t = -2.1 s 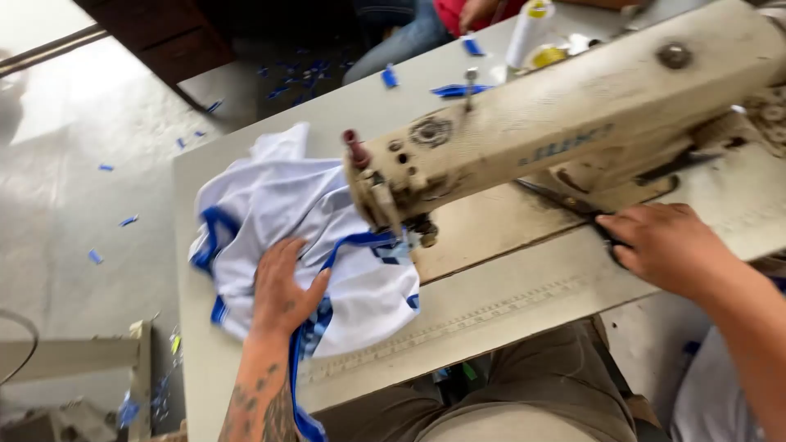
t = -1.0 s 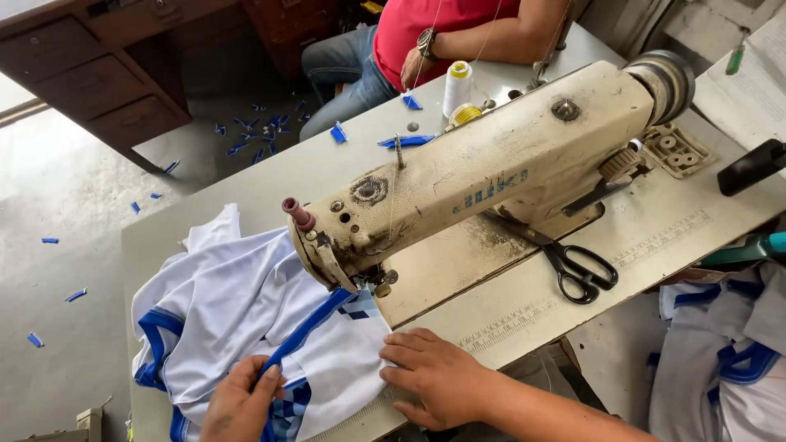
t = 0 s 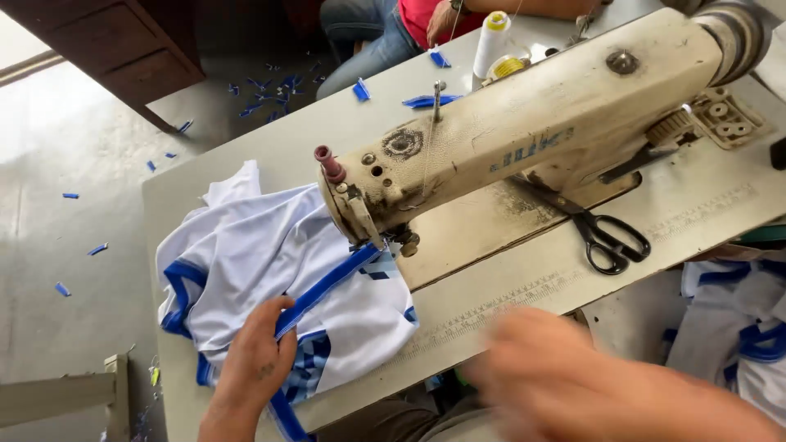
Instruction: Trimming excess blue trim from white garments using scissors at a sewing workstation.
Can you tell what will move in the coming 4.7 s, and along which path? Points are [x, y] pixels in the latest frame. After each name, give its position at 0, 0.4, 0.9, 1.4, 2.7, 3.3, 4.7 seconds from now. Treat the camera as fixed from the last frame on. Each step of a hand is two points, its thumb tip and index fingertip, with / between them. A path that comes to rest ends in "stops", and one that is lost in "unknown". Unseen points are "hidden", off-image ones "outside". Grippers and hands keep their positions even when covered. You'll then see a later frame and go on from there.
white jersey with blue patterned panels: [276, 264] [274, 266] [274, 266] [286, 274] [251, 258] [265, 291] [280, 294]
blue trim strip: [313, 295] [278, 310] [400, 317] [409, 332] [399, 315] [429, 343] [404, 319]
left hand: [289, 331]/[291, 302] [257, 332]/[260, 308] [373, 288]/[371, 281] [287, 300]/[278, 283] [314, 263]/[329, 246] [390, 305]/[394, 291] [437, 382]/[425, 328]
right hand: [530, 440]/[519, 419] [404, 363]/[396, 327] [408, 321]/[387, 308] [416, 327]/[401, 316] [386, 330]/[379, 285] [427, 398]/[425, 364] [416, 378]/[401, 339]

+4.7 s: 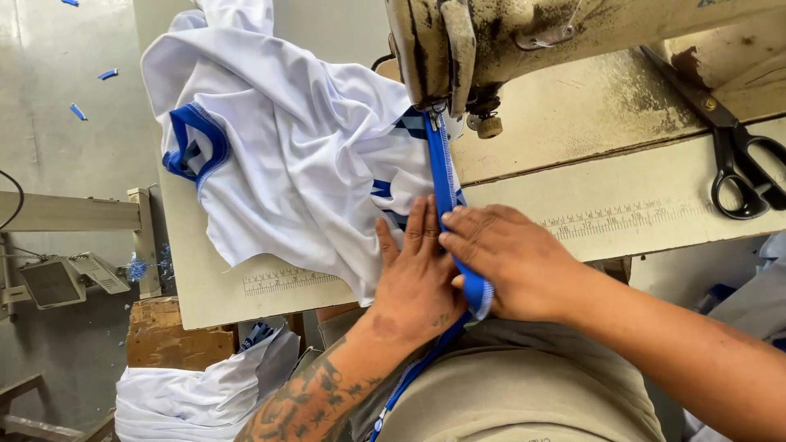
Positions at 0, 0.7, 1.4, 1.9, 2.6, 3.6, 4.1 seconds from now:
white jersey with blue patterned panels: [301, 153] [305, 151] [293, 131] [255, 104] [274, 177] [295, 175] [295, 168]
blue trim strip: [448, 215] [449, 210] [445, 217] [442, 197] [466, 212] [448, 214] [453, 216]
left hand: [464, 287]/[463, 229] [450, 315]/[444, 277] [434, 174]/[426, 127] [411, 160]/[391, 138] [451, 215]/[449, 204] [454, 296]/[454, 231] [452, 306]/[457, 249]
right hand: [449, 283]/[439, 238] [458, 294]/[444, 249] [437, 254]/[441, 220] [429, 196]/[428, 164] [464, 294]/[460, 264] [468, 306]/[441, 263] [474, 302]/[450, 263]

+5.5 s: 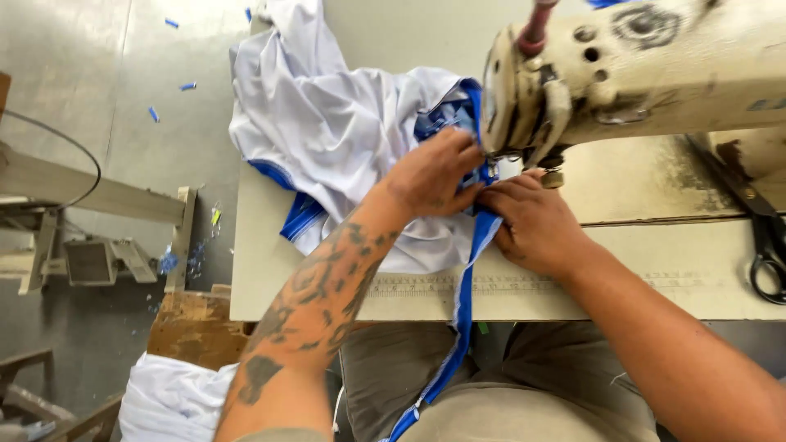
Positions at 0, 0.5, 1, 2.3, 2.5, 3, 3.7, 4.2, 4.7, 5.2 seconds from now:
white jersey with blue patterned panels: [350, 141] [363, 178] [355, 195] [353, 188] [359, 181] [358, 160] [343, 140] [368, 201] [361, 211] [363, 190]
blue trim strip: [484, 231] [507, 291] [607, 235] [491, 253] [494, 249] [485, 279] [486, 247] [509, 332] [507, 322] [509, 260]
left hand: [485, 189]/[480, 163] [483, 350]/[459, 330] [484, 264]/[482, 252] [474, 353]/[474, 324] [494, 247]/[489, 210] [490, 220]/[494, 161] [388, 191]/[371, 167] [502, 259]/[506, 262] [455, 384]/[434, 371] [503, 298]/[483, 284]
right hand: [487, 216]/[477, 200] [484, 322]/[473, 268] [599, 206]/[570, 208] [500, 354]/[481, 296] [477, 347]/[481, 299] [490, 299]/[484, 256] [479, 234]/[480, 203] [479, 350]/[488, 305] [488, 367]/[479, 302] [499, 340]/[508, 324]

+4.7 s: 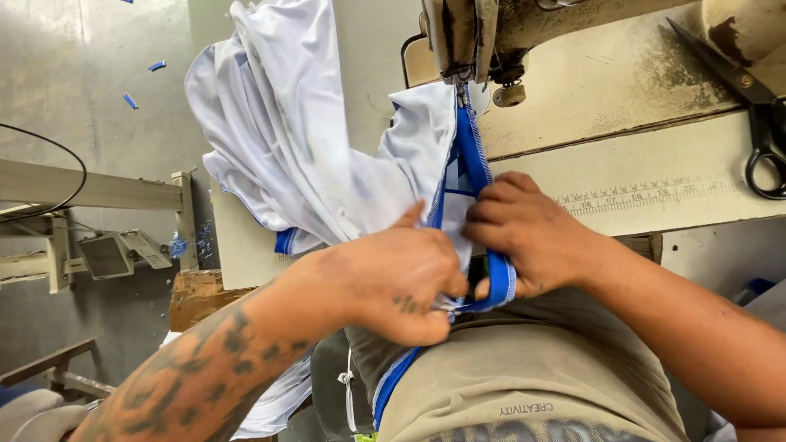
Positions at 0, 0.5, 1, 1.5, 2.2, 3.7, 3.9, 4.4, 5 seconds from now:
white jersey with blue patterned panels: [319, 153] [328, 135] [326, 141] [325, 140] [320, 126] [314, 96] [310, 94] [325, 108] [330, 123]
blue trim strip: [491, 252] [492, 190] [517, 202] [472, 195] [475, 187] [508, 134] [510, 173] [493, 151] [490, 157]
left hand: [437, 316]/[417, 307] [487, 229]/[469, 218] [506, 285]/[491, 209] [475, 287]/[475, 221] [475, 191]/[467, 126] [468, 174]/[467, 153] [467, 159]/[460, 151] [407, 216]/[405, 211] [498, 230]/[470, 194]
right hand: [474, 298]/[463, 235] [487, 271]/[497, 255] [514, 214]/[485, 168] [483, 280]/[466, 240] [473, 267]/[469, 240] [525, 187]/[502, 154] [483, 169]/[478, 135] [501, 219]/[480, 208] [518, 214]/[511, 205]

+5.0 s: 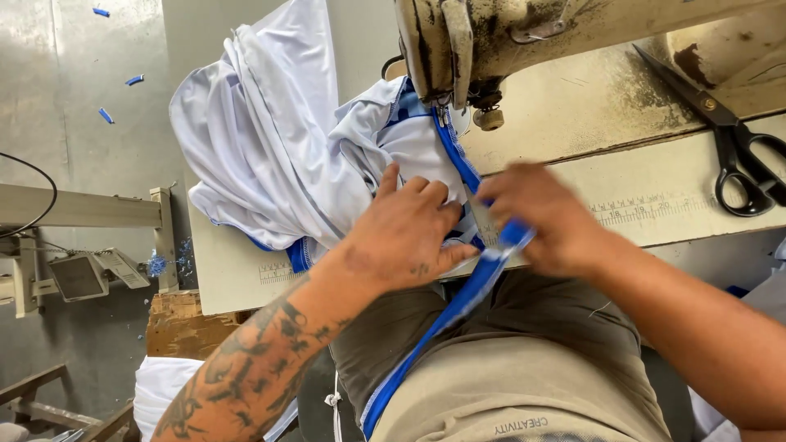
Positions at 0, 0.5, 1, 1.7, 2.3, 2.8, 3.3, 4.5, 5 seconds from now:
white jersey with blue patterned panels: [307, 147] [304, 147] [299, 150] [302, 134] [284, 104] [294, 129] stops
black-handled scissors: [725, 123] [725, 123] [725, 123] [725, 123] [725, 123] [725, 123] [723, 151] [572, 341] [549, 336]
blue trim strip: [469, 178] [454, 183] [452, 195] [452, 190] [446, 156] [446, 166] stops
blue trim strip: [418, 350] [418, 350] [418, 350] [418, 350] [418, 350] [418, 350] [428, 289] [444, 311] [449, 312]
left hand: [479, 253]/[451, 215] [475, 288]/[469, 226] [450, 297]/[453, 238] [454, 212]/[443, 152] [442, 161]/[417, 113] [422, 244]/[419, 220] [456, 333]/[437, 317] [452, 329]/[469, 288] [456, 331]/[471, 285]
right hand: [498, 237]/[492, 227] [462, 279]/[446, 230] [444, 296]/[436, 245] [434, 306]/[442, 255] [433, 228]/[435, 190] [585, 226]/[581, 190] [745, 209]/[736, 161] [613, 382]/[567, 334] [569, 378]/[540, 324]

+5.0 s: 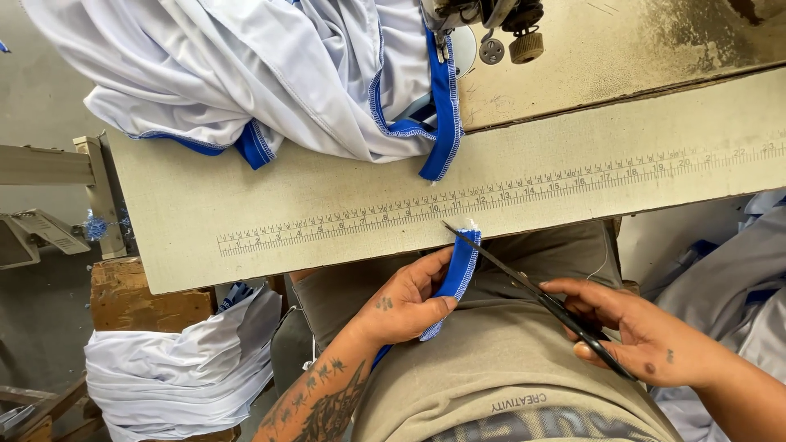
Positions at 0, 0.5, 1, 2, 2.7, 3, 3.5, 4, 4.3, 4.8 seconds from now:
white jersey with blue patterned panels: [264, 68] [264, 68] [264, 68] [246, 25] [248, 22] [243, 16] [220, 3] [237, 20] [233, 35] [261, 77]
black-handled scissors: [553, 304] [553, 304] [713, 83] [732, 74] stops
blue trim strip: [447, 117] [447, 117] [447, 117] [463, 90] [442, 124] [443, 113] [443, 85] [444, 99] [450, 78] [442, 84]
blue trim strip: [452, 285] [453, 282] [411, 330] stops
left hand: [454, 302]/[469, 252] [453, 299]/[469, 251] [453, 220]/[442, 195] [447, 157]/[444, 119] [460, 208]/[430, 181] [426, 133]/[443, 111] [422, 112]/[400, 62] [365, 170]/[362, 167] [437, 129]/[429, 124] [469, 176]/[448, 110]
right hand: [573, 347]/[540, 290] [576, 339]/[546, 291] [692, 139]/[713, 96] [484, 79]/[463, 70] [457, 170]/[448, 155] [460, 167]/[449, 150] [456, 129]/[444, 120] [459, 123]/[447, 118] [475, 71]/[462, 64] [479, 90]/[491, 71]

